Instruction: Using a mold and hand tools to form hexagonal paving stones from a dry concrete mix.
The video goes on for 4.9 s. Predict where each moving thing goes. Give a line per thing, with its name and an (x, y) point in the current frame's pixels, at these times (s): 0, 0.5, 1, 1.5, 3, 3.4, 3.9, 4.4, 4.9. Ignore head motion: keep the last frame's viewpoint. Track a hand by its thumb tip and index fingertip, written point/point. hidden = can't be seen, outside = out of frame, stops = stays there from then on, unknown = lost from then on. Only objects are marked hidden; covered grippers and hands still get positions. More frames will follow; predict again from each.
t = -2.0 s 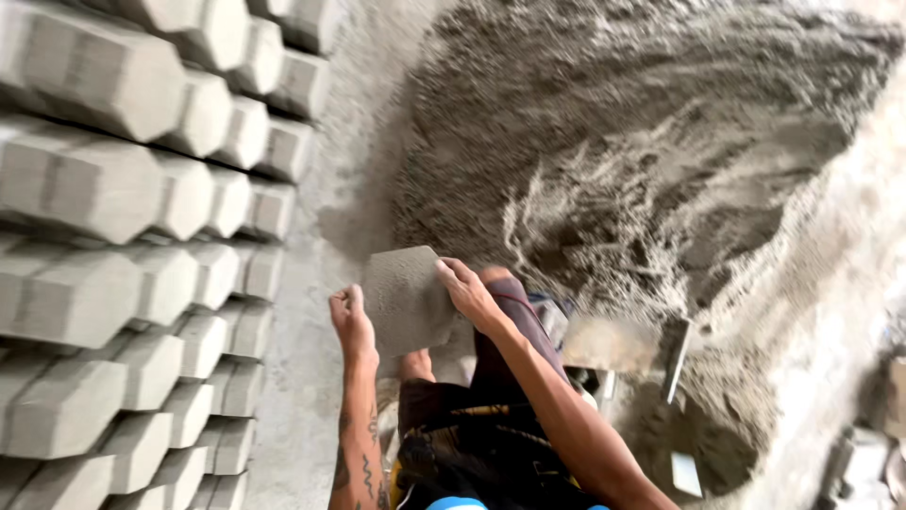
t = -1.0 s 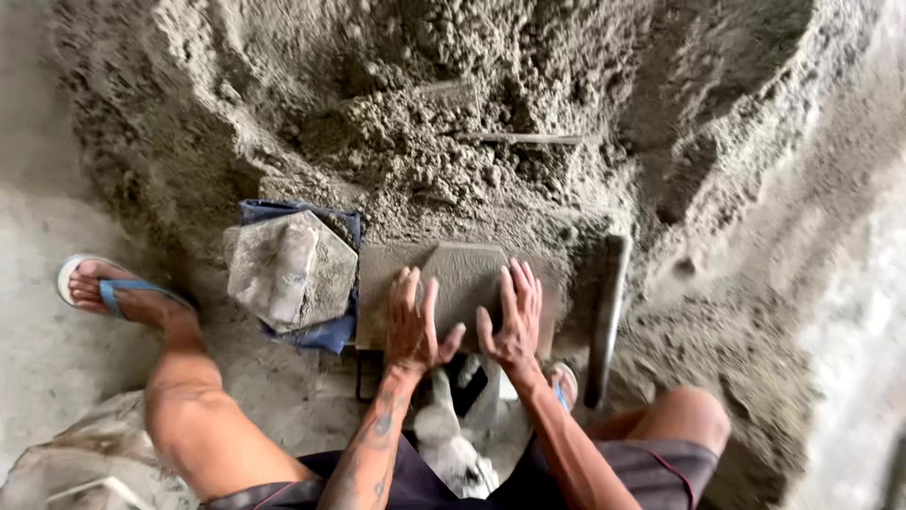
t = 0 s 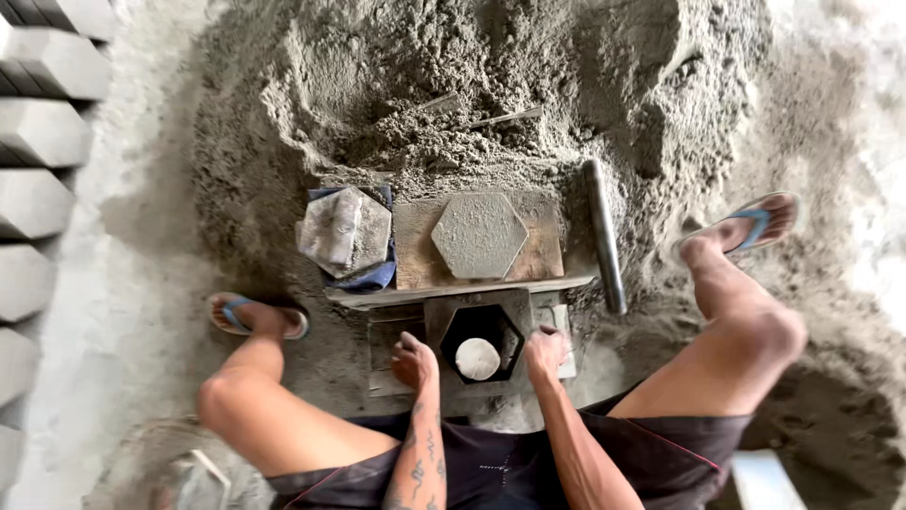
steel hexagon mold with handles: (480, 340) (484, 358) (481, 292) (476, 239) hidden (475, 230) stops
thin pale scraper blade: (429, 106) (429, 106) (429, 106) (429, 106) outside (434, 57) (437, 103) (404, 93) (440, 165)
dark metal scraper blade: (505, 119) (505, 119) (505, 119) (505, 119) outside (519, 60) (523, 130) (522, 85) (467, 147)
left hand: (404, 336)/(403, 345) (400, 331)/(401, 353) (376, 251)/(381, 288) (381, 205)/(387, 238) (410, 7)/(404, 8) (430, 80)/(428, 88) (441, 129)/(440, 137) (413, 144)/(399, 116) (440, 196)/(431, 179)
right hand: (541, 330)/(541, 331) (553, 319)/(554, 339) (587, 245)/(582, 273) (565, 192)/(561, 216) (541, 10)/outside (520, 78)/(518, 58) (521, 160)/(529, 161) (505, 151)/(520, 104) (502, 174)/(493, 169)

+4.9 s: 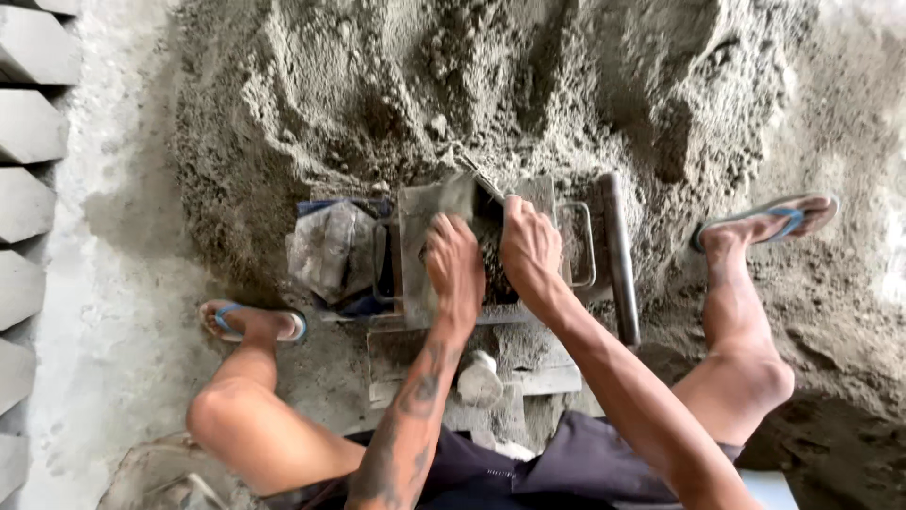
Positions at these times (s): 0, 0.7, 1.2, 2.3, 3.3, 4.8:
thin pale scraper blade: (453, 203) (410, 230) (406, 230) (453, 206) (418, 138) (425, 136)
dark metal scraper blade: (484, 184) (440, 165) (455, 178) (505, 222) (493, 208) (505, 128)
left hand: (453, 237)/(443, 218) (424, 268)/(421, 265) (419, 269)/(416, 266) (459, 237)/(443, 230) (409, 173)/(409, 163) (133, 371)/(108, 341)
right hand: (523, 218)/(513, 210) (474, 164)/(470, 171) (500, 180)/(479, 169) (531, 269)/(533, 255) (561, 175)/(557, 169) (116, 346)/(112, 342)

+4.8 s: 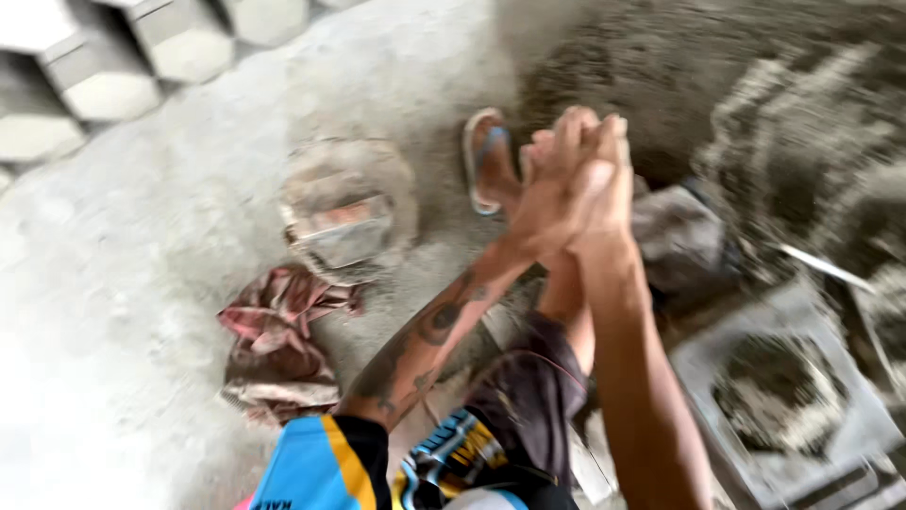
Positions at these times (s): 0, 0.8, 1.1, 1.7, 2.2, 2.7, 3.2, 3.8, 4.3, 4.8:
hexagonal press plate with reddish handle: (344, 231) (417, 187) (715, 266) (803, 399) (811, 403) (814, 415) (849, 423) stops
heavy metal rod: outside outside outside outside outside outside outside (789, 430) (814, 436) (803, 451)
left hand: (597, 165)/(600, 124) (415, 211)/(410, 183) (692, 294)/(712, 257) (779, 401)/(811, 398) (784, 405)/(790, 389) (775, 416)/(799, 392) (741, 400)/(830, 327) (735, 395)/(825, 332) (740, 387)/(803, 303) (744, 402)/(806, 345)
right hand: (603, 135)/(578, 118) (437, 199)/(433, 176) (731, 284)/(752, 265) (848, 409)/(823, 430) (824, 454)/(817, 463) outside outside (749, 441)/(748, 461) (821, 442)/(771, 462) (800, 475)/(751, 486)

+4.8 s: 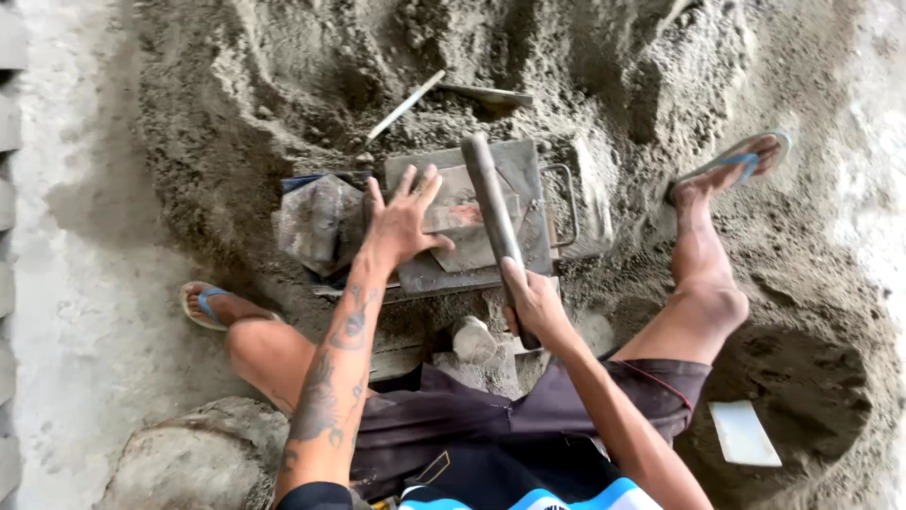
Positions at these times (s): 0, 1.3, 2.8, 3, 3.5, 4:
hexagonal press plate with reddish handle: (467, 217) (436, 193) hidden hidden hidden hidden
heavy metal rod: (498, 238) (559, 228) stops
white rectangular plastic scraper: (745, 433) (745, 433) (745, 433) (745, 433) (716, 430) (749, 480)
left hand: (458, 252)/(437, 176) (434, 217)/(409, 191) (528, 302)/(518, 233) (760, 390)/(776, 341) (679, 399)/(651, 380) (685, 396)/(665, 384)
right hand: (506, 258)/(507, 295) (461, 212)/(443, 178) (470, 286)/(460, 229) (720, 313)/(696, 280) (724, 425)/(723, 438) (737, 482)/(734, 484)

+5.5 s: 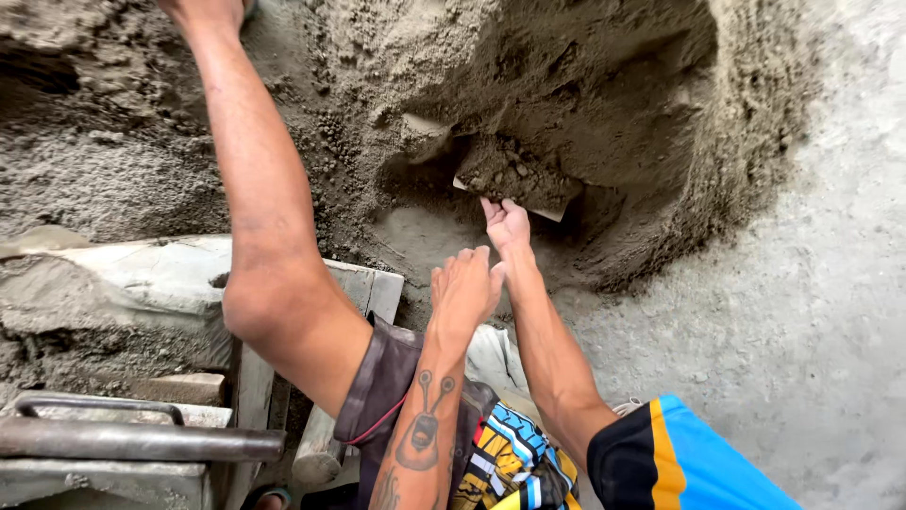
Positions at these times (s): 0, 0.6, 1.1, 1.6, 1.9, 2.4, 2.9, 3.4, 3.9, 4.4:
white rectangular plastic scraper: (512, 184) (478, 120) outside outside outside outside (94, 505) (86, 498) outside outside
left hand: (502, 268)/(486, 260) (211, 340)/(216, 285) outside outside outside outside outside outside outside outside
right hand: (505, 198)/(503, 193) (472, 158)/(481, 144) outside/(90, 506) outside outside outside/(98, 496) outside/(136, 489) (80, 508)/(121, 477) outside outside

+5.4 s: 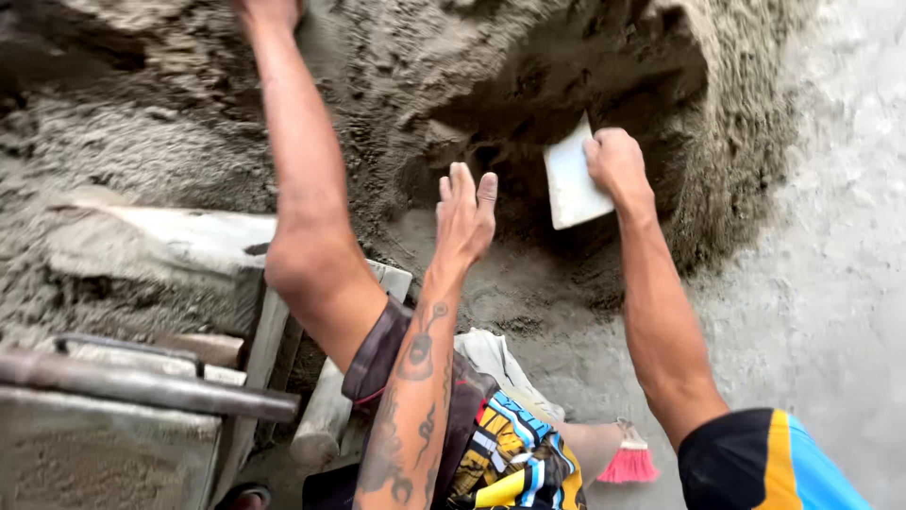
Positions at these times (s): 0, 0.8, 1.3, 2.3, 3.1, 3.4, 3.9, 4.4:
hexagonal press plate with gray handle: outside outside outside outside (118, 458) (119, 466) stops
heavy metal rod: (144, 387) (144, 387) (144, 387) (144, 387) (144, 387) (144, 387) (144, 387) (134, 474)
white rectangular plastic scraper: (578, 177) (566, 194) stops
left hand: (495, 182)/(462, 166) outside outside outside (140, 475)/(76, 487) (127, 491)/(63, 502) outside outside
right hand: (586, 144)/(593, 157) (112, 504)/(91, 433) outside outside (137, 477)/(70, 478) (136, 476)/(85, 465) (106, 472)/(78, 429) outside

